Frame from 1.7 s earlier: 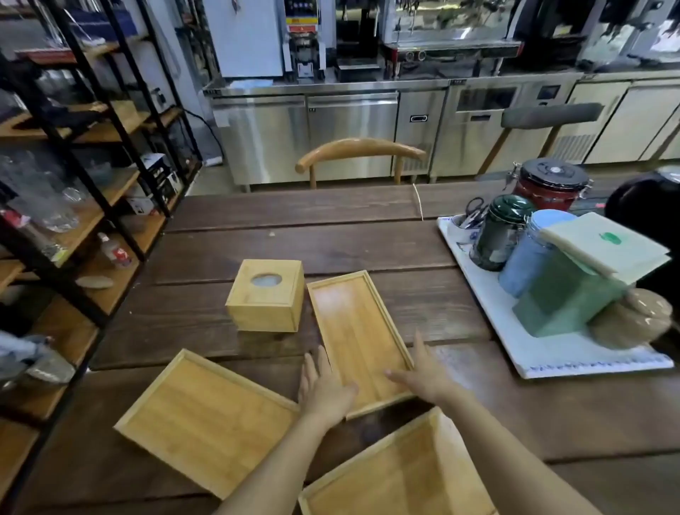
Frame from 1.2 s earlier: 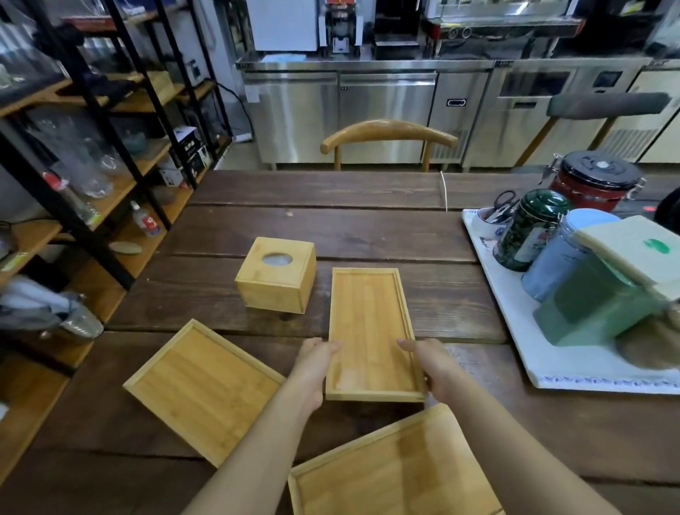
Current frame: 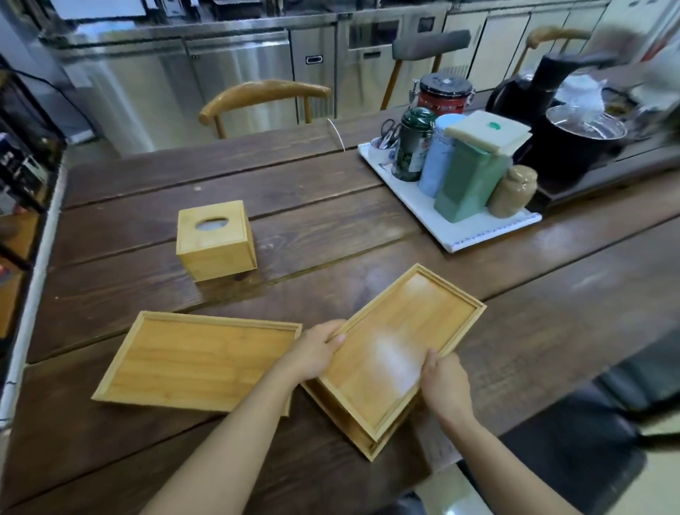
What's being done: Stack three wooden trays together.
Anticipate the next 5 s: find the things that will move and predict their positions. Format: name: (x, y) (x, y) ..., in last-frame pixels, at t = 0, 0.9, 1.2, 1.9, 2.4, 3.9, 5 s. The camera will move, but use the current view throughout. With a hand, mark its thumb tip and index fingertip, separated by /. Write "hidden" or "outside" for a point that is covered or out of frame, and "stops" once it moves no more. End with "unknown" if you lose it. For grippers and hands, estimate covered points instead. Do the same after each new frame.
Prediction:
rectangular wooden tray: (399, 345) (392, 355) (387, 350) (335, 303) (211, 340) (207, 356) (203, 361)
rectangular wooden tray: (385, 374) (385, 374) (381, 376) (343, 332) (242, 353) (232, 370) (229, 368)
rectangular wooden tray: (198, 363) (198, 363) (198, 363) (198, 363) (198, 363) (217, 368) (216, 362)
left hand: (344, 334)/(356, 327) (340, 355)/(345, 335) (361, 368)/(355, 351) (306, 300)/(288, 305) (149, 351)/(169, 371) (193, 372)/(195, 385) (184, 360)/(182, 389)
right hand: (433, 346)/(431, 364) (432, 371)/(430, 379) (424, 357)/(421, 376) (358, 293)/(352, 287) (262, 310)/(264, 306) (223, 332)/(236, 324) (206, 346)/(221, 345)

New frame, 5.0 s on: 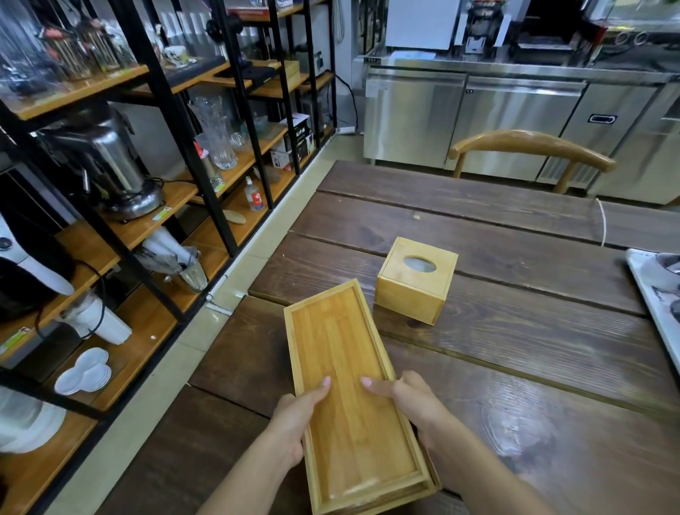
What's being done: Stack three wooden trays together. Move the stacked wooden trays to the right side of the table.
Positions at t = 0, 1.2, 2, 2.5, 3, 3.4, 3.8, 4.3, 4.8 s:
rectangular wooden tray: (348, 388) (373, 389) (462, 378) (603, 378) (630, 357) (635, 356) (636, 344) (631, 333) (637, 333)
rectangular wooden tray: (355, 393) (379, 317) (462, 375) (599, 383) (625, 360) (630, 358) (630, 346) (626, 335) (632, 335)
rectangular wooden tray: (358, 399) (378, 298) (528, 356) (603, 384) (627, 359) (632, 356) (631, 345) (624, 334) (630, 336)
left hand: (337, 377)/(318, 392) (357, 388)/(330, 329) (455, 373)/(425, 360) (575, 347)/(552, 356) (602, 339)/(570, 331) (602, 339)/(571, 312) (602, 327)/(573, 301) (596, 318)/(570, 293) (599, 315)/(574, 290)
right hand: (361, 382)/(370, 387) (379, 411)/(399, 348) (478, 381)/(482, 353) (623, 359)/(608, 368) (658, 338)/(649, 346) (664, 338)/(659, 323) (664, 332)/(667, 317) (660, 323)/(668, 307) (668, 320)/(672, 306)

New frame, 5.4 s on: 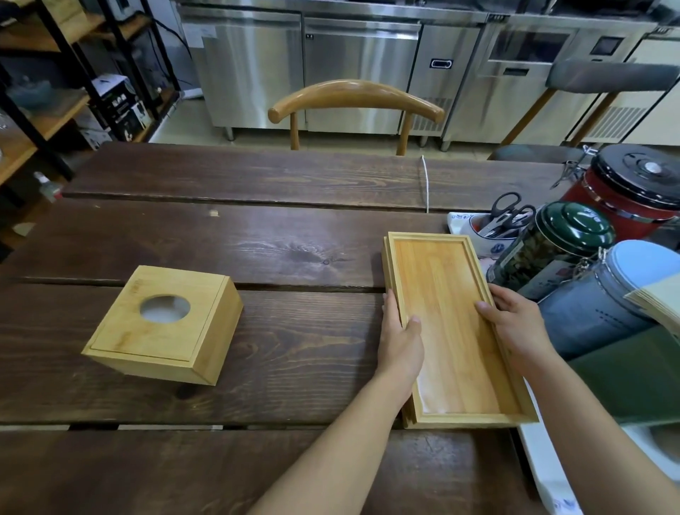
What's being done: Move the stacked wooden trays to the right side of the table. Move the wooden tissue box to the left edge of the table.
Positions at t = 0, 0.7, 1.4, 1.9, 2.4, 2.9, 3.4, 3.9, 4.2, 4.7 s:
wooden tissue box: (167, 324) (167, 324) (167, 324) (167, 324) (167, 324) (167, 324) (167, 324) (178, 325) (142, 347) outside
left hand: (414, 313)/(391, 283) (409, 347)/(397, 325) (423, 361)/(397, 327) (418, 360)/(397, 327) (418, 357)/(397, 324) (375, 350)/(352, 313) (131, 304)/(109, 284) (129, 314)/(136, 302) (79, 337)/(91, 321) outside
right hand: (479, 301)/(485, 281) (498, 338)/(497, 320) (502, 342)/(494, 322) (503, 344)/(496, 323) (503, 341)/(497, 320) (486, 324)/(496, 313) (222, 302)/(266, 269) (184, 303)/(229, 272) (149, 329)/(189, 296) outside

